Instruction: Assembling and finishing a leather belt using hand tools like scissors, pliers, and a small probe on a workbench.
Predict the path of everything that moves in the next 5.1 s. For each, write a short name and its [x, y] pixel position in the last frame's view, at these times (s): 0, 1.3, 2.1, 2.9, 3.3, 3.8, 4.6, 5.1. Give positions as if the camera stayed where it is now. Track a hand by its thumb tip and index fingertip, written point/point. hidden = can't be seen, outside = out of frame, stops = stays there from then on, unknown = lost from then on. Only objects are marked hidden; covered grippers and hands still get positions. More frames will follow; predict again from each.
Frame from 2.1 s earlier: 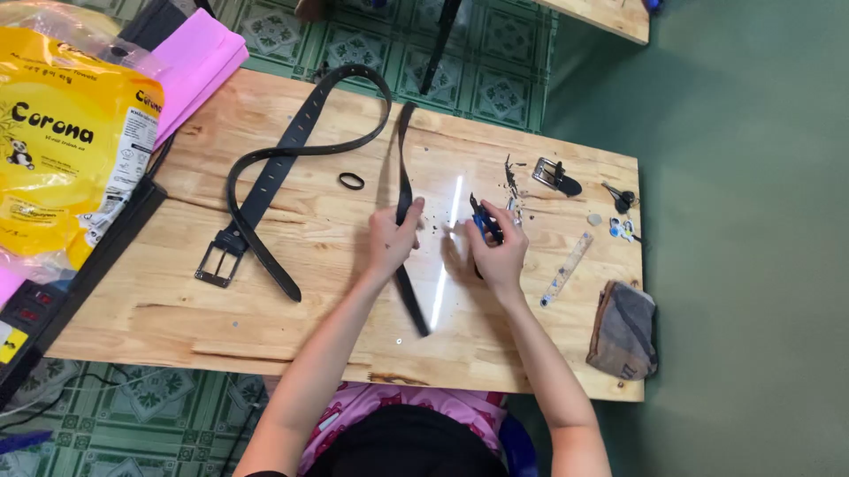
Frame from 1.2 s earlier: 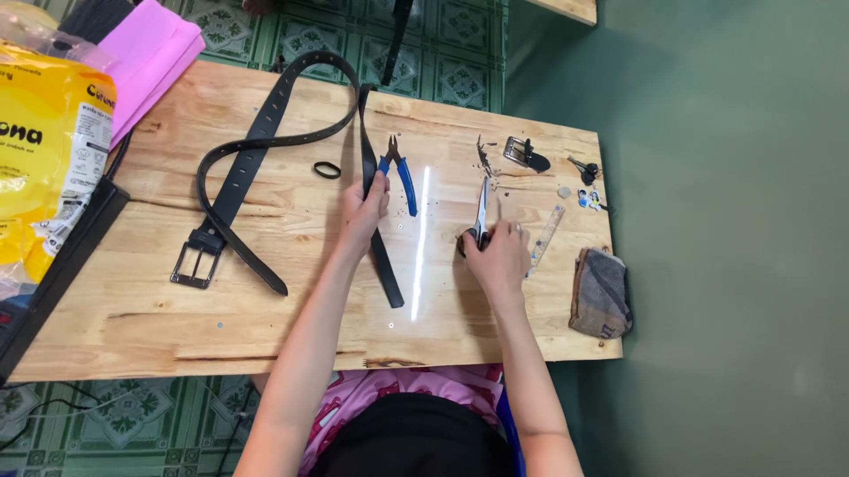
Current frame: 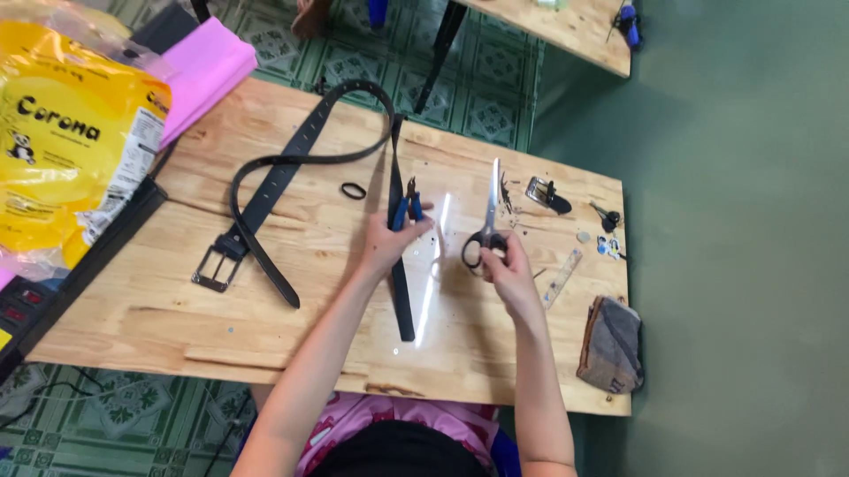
black leather strap: [395, 223] [407, 227] [415, 225] [375, 207] [357, 211] [326, 207] [337, 204] [349, 204]
blue-handled cutting pliers: [409, 204] [422, 213] [418, 220] [370, 194] [358, 193] [321, 182] [333, 181] [350, 187]
black-handled scissors: [488, 225] [425, 209] [423, 217] [378, 182] [361, 180] [320, 166] [335, 165] [354, 175]
small green-handled screwdriver: [539, 274] [539, 274] hidden [434, 219] [390, 218] [338, 199] [360, 184] [388, 198]
clear plastic ruler: [561, 278] [561, 278] [561, 278] [575, 275] [574, 266] [368, 231] [388, 305] [498, 207]
left hand: [439, 221]/[417, 229] [454, 224]/[444, 221] [437, 223]/[438, 218] [393, 201]/[389, 198] [381, 200]/[378, 188] [343, 188]/[345, 174] [355, 190]/[357, 175] [371, 199]/[374, 181]
right hand: [484, 251]/[487, 242] [452, 258]/[484, 237] [447, 250]/[452, 239] [559, 292]/[569, 290] [564, 289]/[577, 278] [374, 246]/[368, 231] [397, 324]/[386, 308] [512, 230]/[503, 210]

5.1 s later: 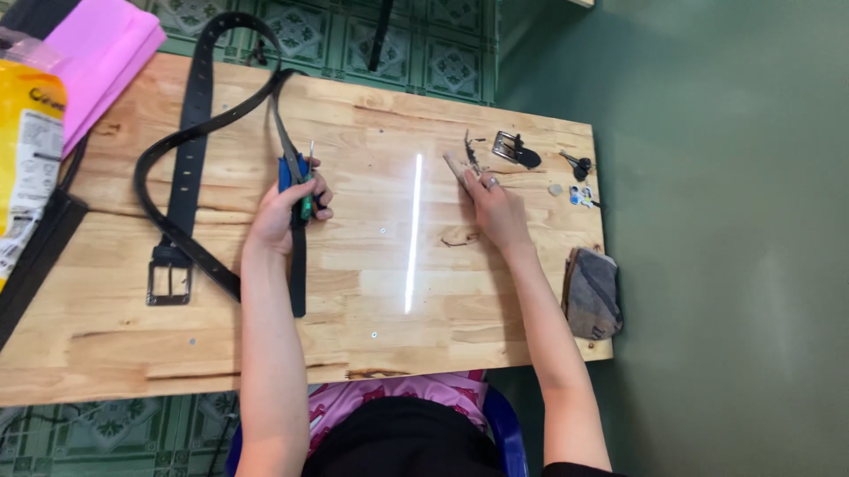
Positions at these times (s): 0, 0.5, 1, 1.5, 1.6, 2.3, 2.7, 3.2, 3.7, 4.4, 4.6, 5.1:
black leather strap: [295, 192] [300, 187] [297, 193] [278, 197] [278, 198] [275, 195] [280, 191] [278, 192] [288, 187] [292, 193] stops
blue-handled cutting pliers: [292, 172] [296, 173] [290, 177] [261, 177] [264, 177] [262, 175] [267, 171] [265, 170] [274, 167] [281, 174] [286, 172] [287, 173]
black-handled scissors: [292, 160] [296, 159] [289, 161] [257, 163] [261, 162] [261, 162] [269, 159] [267, 159] [275, 156] [281, 159] [285, 158] [289, 160]
small green-handled screwdriver: [308, 199] [316, 195] [311, 201] [278, 198] [280, 198] [277, 194] [282, 191] [281, 189] [294, 184] [305, 194] [309, 192] [312, 197]
clear plastic ruler: [459, 174] [398, 339] [477, 189] [347, 172] [373, 153] [317, 162] [462, 146] [388, 125] [486, 180] [462, 173] [462, 180] [471, 165]
left hand: [318, 183]/[318, 162] [322, 185]/[322, 163] [317, 184]/[316, 166] [283, 180]/[288, 158] [288, 180]/[291, 159] [287, 174]/[289, 166] [293, 172]/[296, 162] [291, 168]/[292, 172] [297, 165]/[300, 164] [310, 181]/[306, 158] [314, 182]/[310, 158] [318, 184]/[314, 159]
right hand: [478, 194]/[466, 174] [424, 346]/[405, 339] [480, 209]/[476, 191] [348, 198]/[341, 177] [371, 170]/[366, 153] [332, 186]/[320, 158] [461, 174]/[459, 142] [384, 153]/[378, 132] [495, 204]/[492, 180] [482, 182]/[462, 169] [482, 199]/[464, 186] [485, 177]/[472, 165]

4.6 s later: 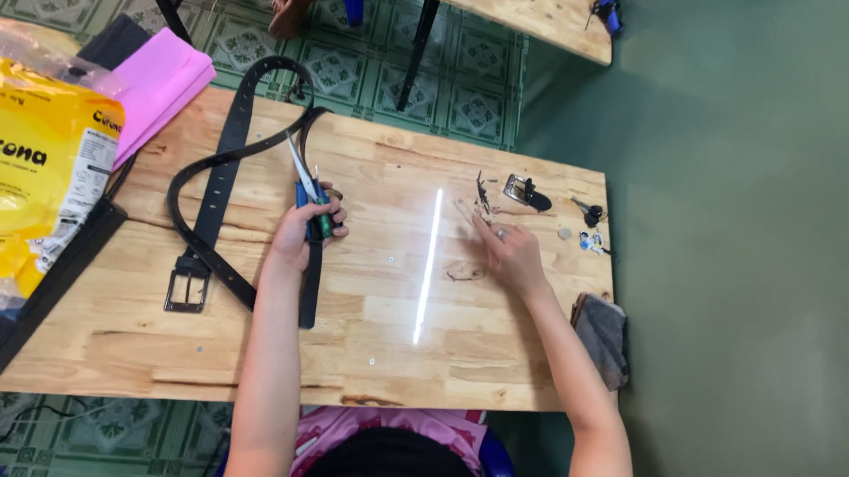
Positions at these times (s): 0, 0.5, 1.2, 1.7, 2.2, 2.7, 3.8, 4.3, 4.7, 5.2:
black leather strap: [313, 213] [315, 216] [314, 215] [316, 215] [320, 214] [357, 222] [406, 236] [400, 240] stops
blue-handled cutting pliers: [306, 196] [308, 197] [309, 196] [309, 195] [311, 196] [351, 212] [402, 237] stops
black-handled scissors: [308, 184] [311, 186] [310, 185] [310, 184] [313, 185] [357, 200] [410, 227] stops
small green-handled screwdriver: [324, 216] [327, 219] [326, 219] [327, 220] [328, 218] [364, 243] [404, 270] stops
clear plastic ruler: [471, 216] [479, 203] [486, 195] [532, 213] [531, 230] [537, 228] [534, 233] stops
left hand: [331, 208]/[330, 185] [334, 210]/[334, 187] [334, 209]/[332, 185] [334, 208]/[334, 186] [336, 208]/[335, 185] [378, 235]/[376, 198] [418, 263]/[430, 229] [415, 263]/[425, 233] stops
right hand: [489, 236]/[473, 222] [494, 216]/[481, 203] [497, 215]/[489, 195] [541, 241]/[535, 221] [541, 246]/[540, 246] [516, 234]/[512, 231] [550, 233]/[556, 232] [548, 241]/[552, 237] stops

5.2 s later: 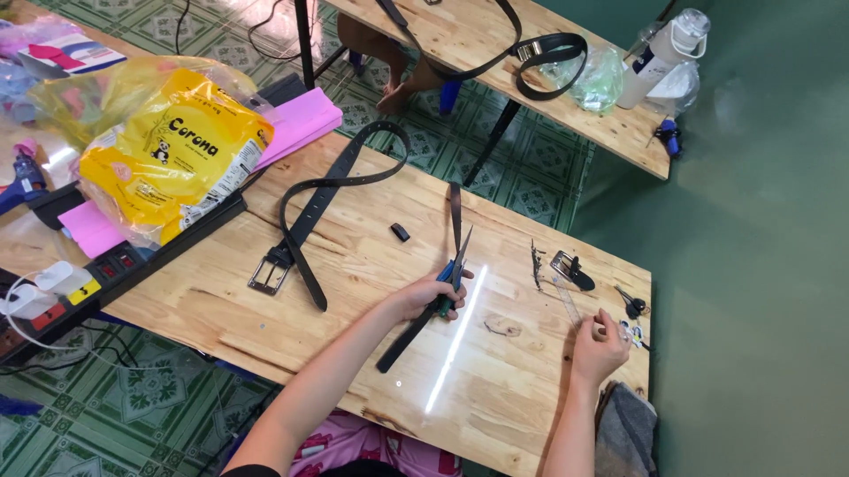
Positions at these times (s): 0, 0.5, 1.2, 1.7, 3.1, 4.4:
black leather strap: [450, 277] [450, 276] [450, 279] [454, 276] [482, 295] [459, 276]
blue-handled cutting pliers: [448, 273] [447, 273] [455, 272] [459, 269] [485, 321] [522, 311]
black-handled scissors: [458, 266] [456, 267] [463, 266] [467, 262] [500, 316] [547, 308]
left hand: [456, 299]/[469, 275] [455, 298]/[470, 276] [463, 299]/[475, 276] [463, 297]/[477, 274] [486, 332]/[498, 302] [455, 274]/[465, 278]
right hand: [589, 319]/[597, 313] [585, 318]/[593, 319] [601, 319]/[612, 310] [595, 318]/[606, 308] [460, 326]/[480, 292] [543, 307]/[536, 298]

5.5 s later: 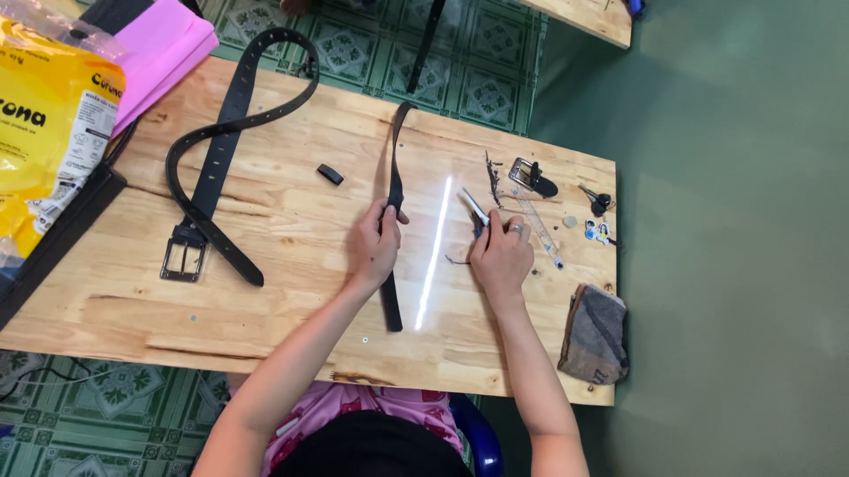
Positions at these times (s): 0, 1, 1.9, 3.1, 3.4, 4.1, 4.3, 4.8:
blue-handled cutting pliers: [482, 229] [477, 226] [471, 246] stops
black-handled scissors: [484, 219] [498, 221] [503, 229] stops
small green-handled screwdriver: hidden hidden [439, 247] [450, 260] [453, 261] [426, 212] [424, 209] [424, 218]
left hand: [391, 207]/[405, 218] [395, 206]/[406, 202] [393, 206]/[399, 189] [395, 206]/[399, 193] [391, 201]/[399, 192] [382, 201]/[391, 188] [385, 204]/[396, 192] [388, 209]/[397, 195]
right hand: [484, 229]/[492, 213] [484, 230]/[481, 220] [441, 249]/[436, 245] [441, 255]/[435, 250] [442, 254]/[437, 251] [425, 221]/[418, 209] stops

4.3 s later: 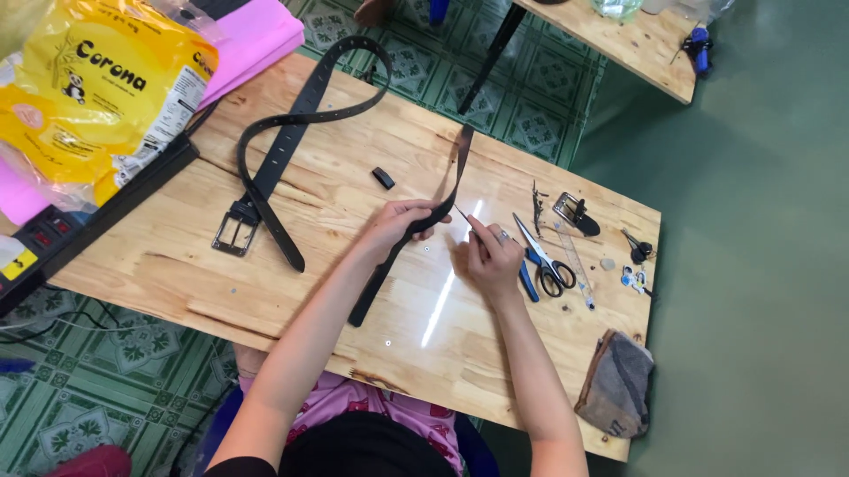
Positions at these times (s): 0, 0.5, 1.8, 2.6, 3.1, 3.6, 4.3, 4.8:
left hand: [434, 212]/[446, 203] [436, 218]/[447, 206] [439, 221]/[445, 205] [449, 221]/[454, 206] [446, 222]/[450, 210] stops

